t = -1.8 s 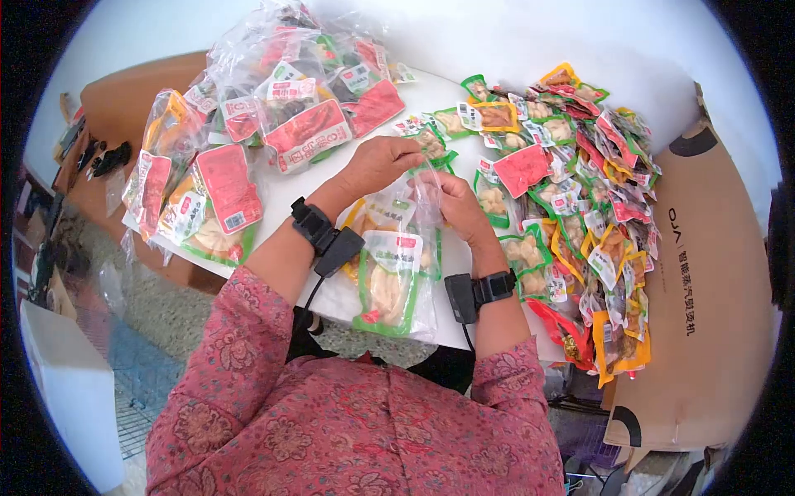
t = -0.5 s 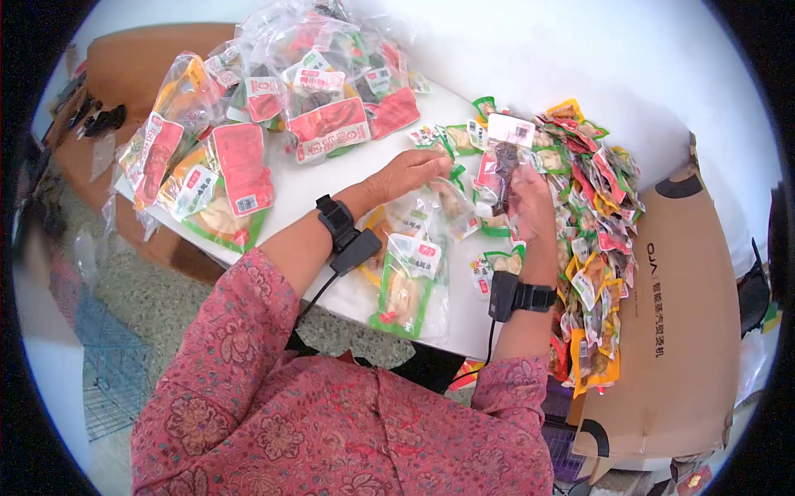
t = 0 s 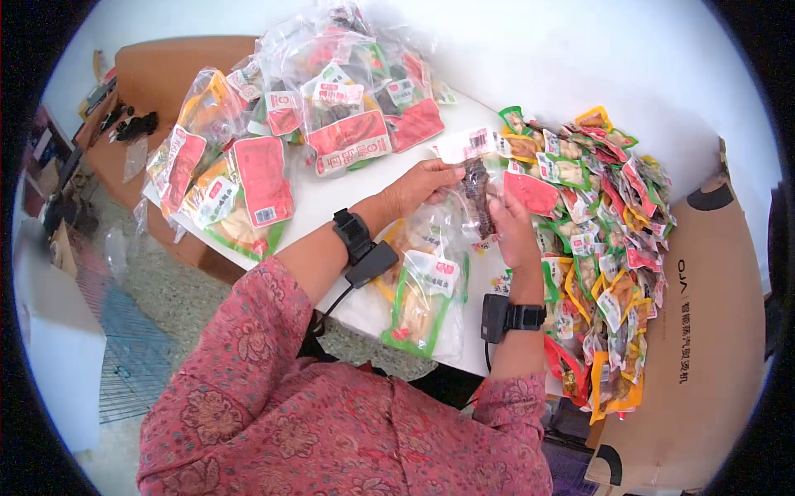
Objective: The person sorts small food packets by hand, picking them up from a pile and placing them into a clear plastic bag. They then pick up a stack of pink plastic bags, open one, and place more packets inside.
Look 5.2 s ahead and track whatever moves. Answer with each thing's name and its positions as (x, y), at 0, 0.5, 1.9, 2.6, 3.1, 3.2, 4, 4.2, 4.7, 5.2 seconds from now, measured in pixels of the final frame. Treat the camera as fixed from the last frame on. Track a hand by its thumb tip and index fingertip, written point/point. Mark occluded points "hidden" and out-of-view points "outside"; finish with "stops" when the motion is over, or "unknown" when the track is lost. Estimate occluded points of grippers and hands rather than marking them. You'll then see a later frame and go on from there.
clear zip bag of food packets: (426, 273) (431, 272) (429, 289) (429, 289) (428, 290) stops
dark duck leg packet with white label: (476, 186) (499, 164) (482, 198) (481, 202) (480, 201) (480, 201) (479, 200) (479, 200) (479, 201) (519, 199)
left hand: (462, 170)/(464, 178) (470, 176)/(460, 162) (471, 183)/(478, 187) (469, 184)/(477, 190) (469, 183)/(476, 191) (470, 183)/(477, 192) (465, 184)/(474, 191) (464, 185)/(473, 190) (466, 185)/(474, 191) (480, 209)/(482, 213)
right hand: (490, 203)/(483, 190) (496, 197)/(507, 180) (500, 196)/(492, 183) stops

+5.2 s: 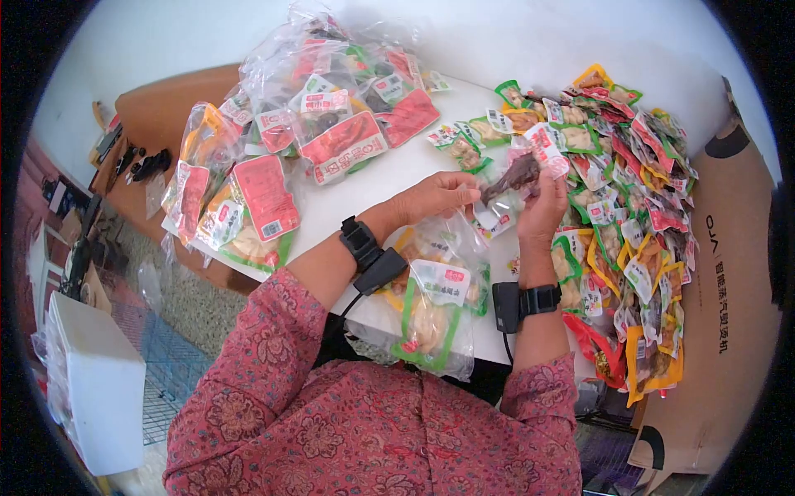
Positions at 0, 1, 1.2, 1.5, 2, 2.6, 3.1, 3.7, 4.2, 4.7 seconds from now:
clear zip bag of food packets: (435, 286) (436, 286) (439, 285) (438, 286) (445, 281) (443, 278) (447, 284) (438, 267) (448, 250) (446, 261)
dark duck leg packet with white label: (519, 174) (519, 172) (522, 177) (523, 182) (513, 180) (508, 177) (513, 176) (417, 267) (419, 257) (425, 261)
red snack packet: (544, 166) (544, 166) (544, 166) (544, 166) (544, 166) (544, 166) (544, 166) (544, 166) (544, 166) (527, 162)
left hand: (478, 190)/(484, 194) (479, 205)/(475, 212) (480, 204)/(471, 215) (481, 205)/(481, 201) (460, 186)/(485, 159) (456, 195)/(480, 161) (477, 213)/(476, 205) (494, 174)/(481, 174) (470, 161)/(468, 173) (468, 180)/(467, 189)
right hand: (544, 170)/(539, 160) (547, 170)/(546, 161) (555, 170)/(553, 164) (551, 174)/(545, 170) (547, 174)/(538, 162) (548, 171)/(538, 159) (548, 169)/(545, 160) (476, 188)/(468, 193) (511, 178)/(514, 170) (537, 179)/(543, 154)

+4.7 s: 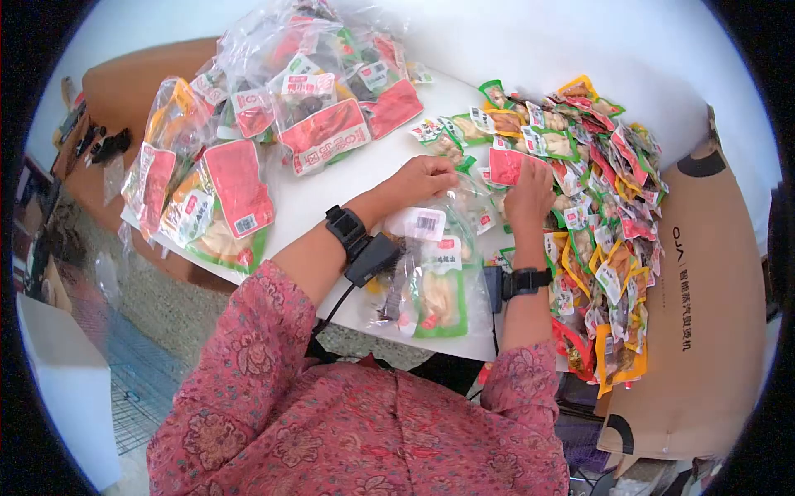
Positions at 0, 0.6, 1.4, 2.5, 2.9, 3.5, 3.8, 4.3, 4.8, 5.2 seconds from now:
clear zip bag of food packets: (429, 260) (431, 258) (435, 272) hidden hidden (434, 283) (431, 276) stops
red snack packet: (515, 167) (529, 133) (478, 170) hidden hidden hidden (514, 177) (482, 193) (495, 182) (492, 176)
left hand: (456, 180)/(453, 189) (455, 155)/(463, 171) (468, 168)/(469, 180) unknown
right hand: (519, 182)/(528, 159) (525, 150)/(534, 123) (514, 168)/(507, 168) unknown

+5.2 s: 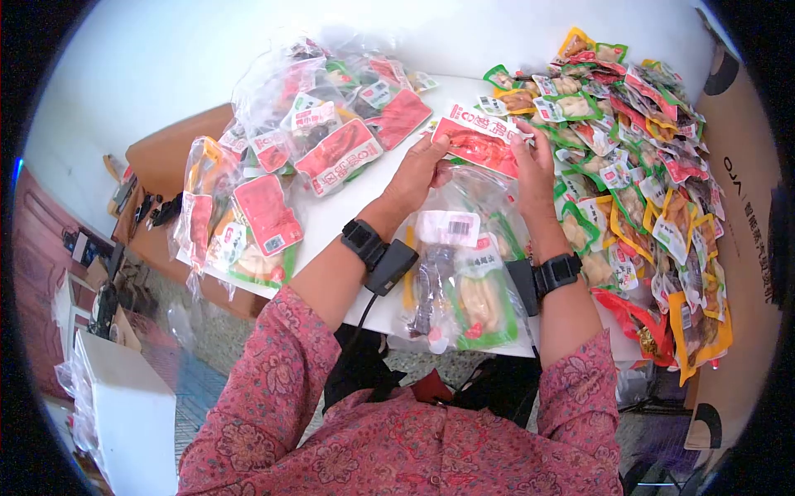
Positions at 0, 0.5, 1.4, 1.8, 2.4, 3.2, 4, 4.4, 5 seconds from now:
clear zip bag of food packets: (462, 263) (463, 263) (462, 263) (465, 262) (463, 265) (441, 253) (438, 54) (368, 90) (356, 87)
dark duck leg packet with white label: (437, 267) (438, 266) (437, 266) (438, 267) (439, 277) (411, 301) hidden hidden hidden
red snack packet: (479, 140) (481, 140) (474, 148) (513, 133) (490, 217) (451, 249) (455, 84) hidden hidden
left hand: (446, 136)/(455, 148) (448, 137)/(462, 144) (462, 147)/(465, 162) (477, 147)/(471, 147) (493, 173)/(488, 166) (451, 144)/(444, 134) outside (342, 43)/(342, 37) (670, 281)/(683, 270)
right hand: (516, 136)/(517, 124) (522, 135)/(522, 124) (502, 140)/(500, 140) (537, 131)/(529, 122) (491, 159)/(481, 159) (481, 201)/(473, 175) (536, 133)/(532, 121) (500, 155)/(496, 149) (501, 164)/(503, 158)

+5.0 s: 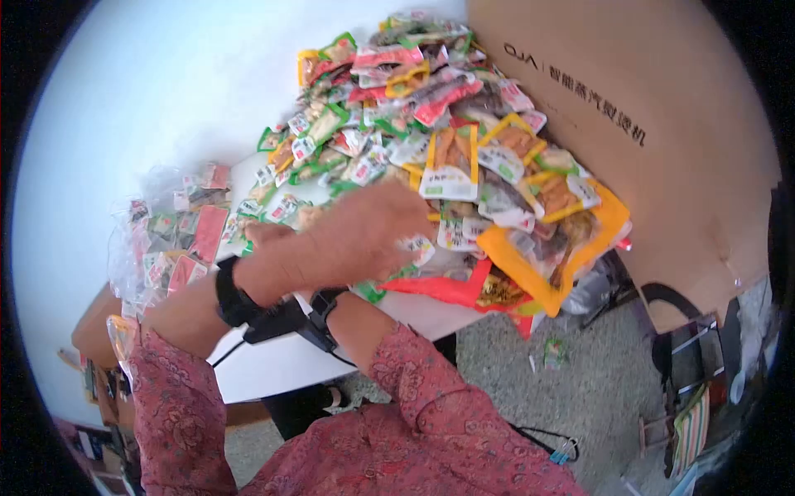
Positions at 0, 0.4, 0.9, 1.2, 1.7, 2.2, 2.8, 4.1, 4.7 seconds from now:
pink printed pack of plastic bags: hidden hidden hidden hidden hidden hidden hidden (245, 310) (250, 325)
left hand: (407, 249)/(418, 229) (369, 304)/(380, 284) (238, 253)/(262, 249) (227, 252)/(251, 250) (232, 260)/(258, 262) (242, 264)/(270, 267) (242, 268)/(279, 263) (204, 318)/(218, 297) (197, 299)/(192, 280)
right hand: (249, 244)/(249, 237) (254, 240)/(252, 237) (264, 239)/(261, 235) (261, 227)/(259, 220) unknown

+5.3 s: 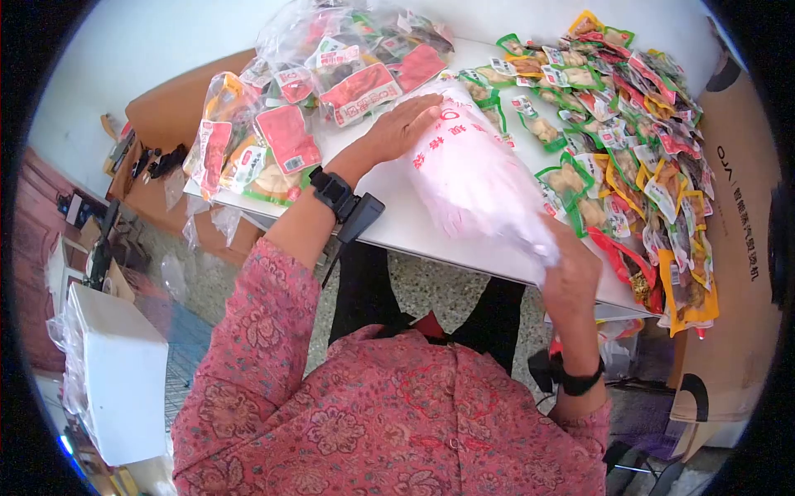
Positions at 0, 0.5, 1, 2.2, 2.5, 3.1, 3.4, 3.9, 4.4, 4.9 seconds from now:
pink printed pack of plastic bags: (466, 167) (464, 165) (462, 160) (467, 152) (479, 157) (456, 149) (456, 153) (455, 146) hidden hidden
bunch of empty clear zip bags: (522, 229) (641, 211) (738, 196) (712, 192) stops
left hand: (435, 110)/(439, 98) (431, 112)/(436, 102) (431, 119)/(432, 101) (483, 252)/(511, 175) (459, 183)/(497, 132) (420, 125)/(455, 88) (415, 132)/(448, 94) (481, 248)/(509, 171) (526, 267)/(587, 228) (516, 266)/(556, 241)
right hand: (551, 244)/(544, 219) (659, 307)/(654, 290) (733, 262)/(734, 254) (515, 247)/(528, 198) (532, 220)/(518, 169) (487, 233)/(469, 208) (521, 177)/(540, 140) (483, 194)/(480, 168) unknown

